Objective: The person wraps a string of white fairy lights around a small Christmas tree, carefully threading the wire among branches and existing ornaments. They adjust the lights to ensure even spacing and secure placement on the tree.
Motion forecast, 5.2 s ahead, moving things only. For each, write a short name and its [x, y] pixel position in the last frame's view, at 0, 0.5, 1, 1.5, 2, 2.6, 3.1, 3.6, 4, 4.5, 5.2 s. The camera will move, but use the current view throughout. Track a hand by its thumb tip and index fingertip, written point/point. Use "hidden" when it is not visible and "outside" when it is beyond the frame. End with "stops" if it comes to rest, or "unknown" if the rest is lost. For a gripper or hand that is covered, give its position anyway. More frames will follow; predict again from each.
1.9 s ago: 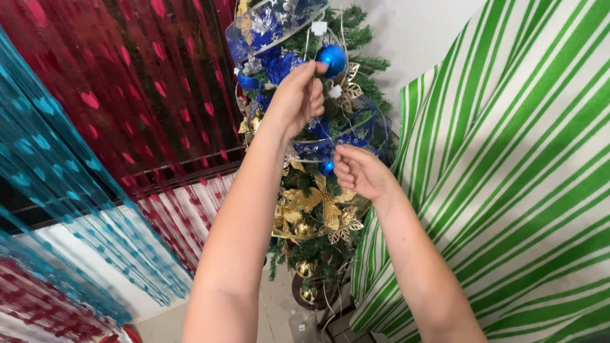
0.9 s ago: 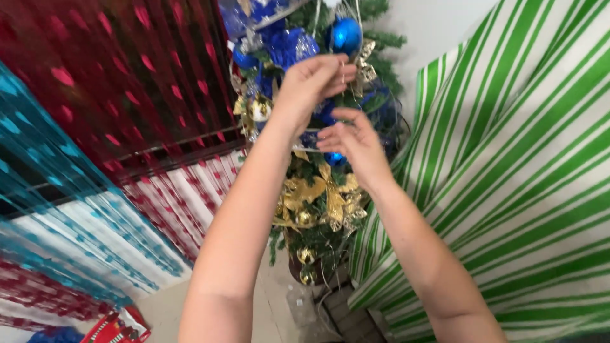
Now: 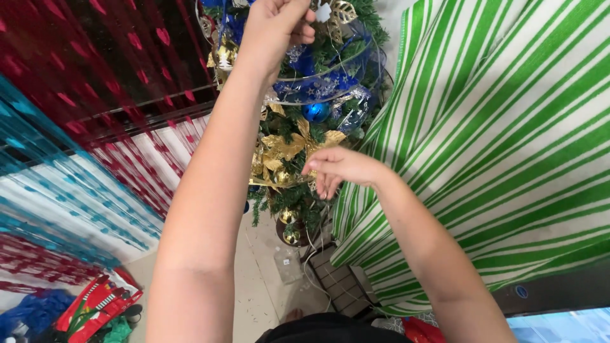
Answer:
string of white fairy lights: [322, 38] [322, 40] [330, 49] [324, 42] [289, 36] [290, 22] [307, 12] [290, 25] [300, 10] [297, 21] [304, 13]
left hand: outside/[309, 11] [310, 2]/[314, 13] [316, 12]/[320, 22] [309, 3]/[314, 14] outside outside [306, 4]/[312, 31] outside outside/[308, 16] outside outside/[312, 7]
right hand: [313, 162]/[306, 173] [308, 151]/[314, 156] [339, 207]/[334, 200] [310, 210]/[307, 210] [319, 68]/[322, 59] [313, 64]/[310, 74] [310, 10]/[299, 11] [307, 72]/[299, 84] outside/[309, 7] [302, 72]/[284, 69] outside

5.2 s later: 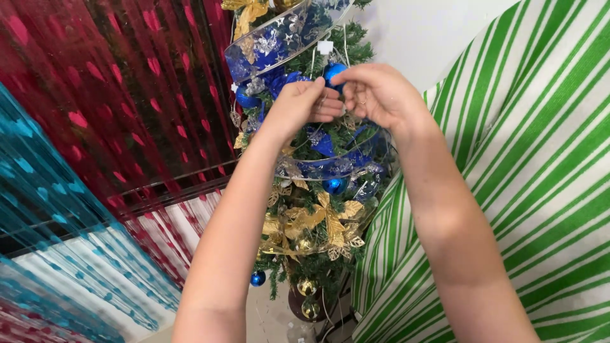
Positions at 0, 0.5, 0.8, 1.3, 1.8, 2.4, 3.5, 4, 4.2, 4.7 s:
string of white fairy lights: [330, 99] [321, 100] [317, 104] [323, 105] [325, 106] [318, 105] [315, 100] [315, 106] [319, 102] [326, 97]
left hand: [321, 76]/[335, 94] [315, 66]/[328, 68] [307, 64]/[321, 66] [300, 66]/[312, 69] [296, 61]/[309, 65] [301, 62]/[316, 65] [296, 54]/[310, 53] [299, 58]/[314, 59] [303, 59]/[317, 61] [312, 60]/[324, 64]
right hand: [347, 74]/[341, 83] [347, 117]/[320, 122] [334, 130]/[323, 131] [361, 113]/[351, 111] [371, 111]/[357, 110] [336, 116]/[327, 114] [321, 115]/[318, 107] [329, 117]/[320, 122] [344, 110]/[332, 120] [340, 108]/[352, 91]

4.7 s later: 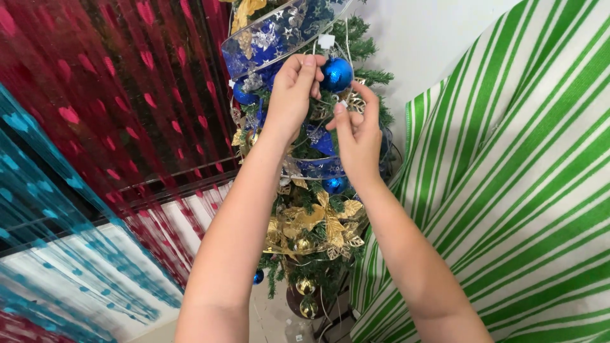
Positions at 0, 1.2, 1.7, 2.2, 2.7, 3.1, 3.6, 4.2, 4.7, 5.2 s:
string of white fairy lights: [326, 97] [303, 81] [319, 91] [303, 92] [320, 86] [316, 93] [314, 102] [313, 86] [310, 104] [319, 110]
left hand: [311, 58]/[324, 63] [292, 55]/[313, 51] [311, 72]/[321, 89] [293, 59]/[315, 59] [314, 69]/[320, 87] [310, 68]/[326, 77] [299, 61]/[307, 76] [312, 71]/[314, 83] [307, 57]/[318, 62] [298, 65]/[307, 72]
right hand: [340, 109]/[352, 91] [312, 106]/[298, 89] [328, 68]/[335, 90] [316, 123]/[311, 113] [339, 72]/[333, 80] [323, 93]/[318, 87] [329, 103]/[326, 112] [321, 85]/[320, 76] [322, 153]/[318, 144] [361, 133]/[360, 120]

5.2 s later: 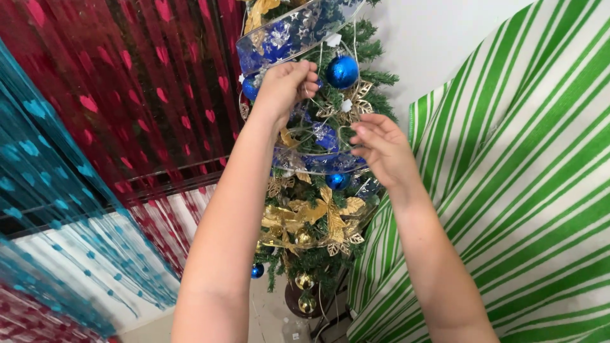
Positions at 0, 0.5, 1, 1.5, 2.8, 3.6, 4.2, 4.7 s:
string of white fairy lights: [324, 107] [307, 113] [306, 119] [303, 121] [309, 114] [307, 108] [308, 109] [305, 104]
left hand: [306, 62]/[314, 69] [309, 56]/[318, 62] [310, 67]/[317, 74] [305, 70]/[313, 77] [311, 65]/[320, 72] [292, 50]/[307, 53] [284, 49]/[296, 46] [284, 50]/[298, 47]
right hand: [364, 130]/[364, 118] [304, 189]/[306, 179] [286, 210]/[280, 215] [301, 202]/[295, 204] [328, 234]/[328, 246] [366, 183]/[353, 182] [375, 154]/[368, 156] [327, 186]/[322, 187]

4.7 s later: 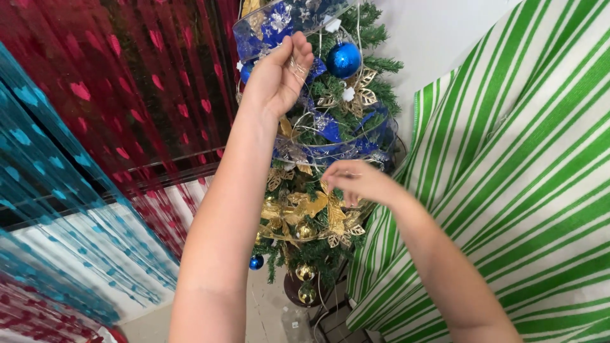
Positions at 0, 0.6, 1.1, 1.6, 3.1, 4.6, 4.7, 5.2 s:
string of white fairy lights: [305, 95] [310, 100] [308, 96] [312, 100] [331, 87] stops
left hand: [284, 38]/[298, 35] [289, 42]/[305, 44] [293, 35]/[308, 34] [282, 40]/[297, 45] [327, 92]/[321, 94] [291, 36]/[303, 40] [299, 45]/[308, 48] [312, 76]/[316, 70]
right hand: [328, 179]/[323, 180] [349, 117]/[342, 113] [340, 123]/[334, 114] [360, 109]/[348, 108] [361, 53]/[362, 49] [410, 84]/[406, 86] [404, 81]/[400, 83] [383, 70]/[379, 73]

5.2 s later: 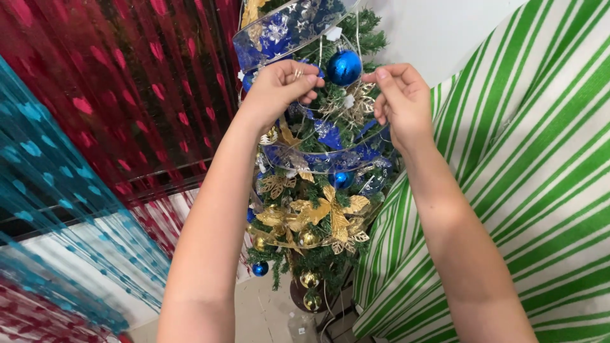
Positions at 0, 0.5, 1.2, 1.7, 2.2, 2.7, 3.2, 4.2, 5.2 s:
left hand: [312, 78]/[316, 71] [325, 110]/[322, 97] [322, 103]/[320, 103] [321, 98]/[316, 101] [321, 96]/[318, 95] [319, 98]/[316, 100] [321, 96]/[318, 100] [316, 82]/[322, 85] [307, 88]/[308, 92]
right hand: [384, 70]/[380, 73] [373, 56]/[372, 57] [345, 90]/[339, 69] [338, 86]/[334, 90] [335, 90]/[332, 92] [345, 88]/[336, 77] [332, 94]/[332, 92] [337, 99]/[332, 88] [430, 81]/[422, 83]

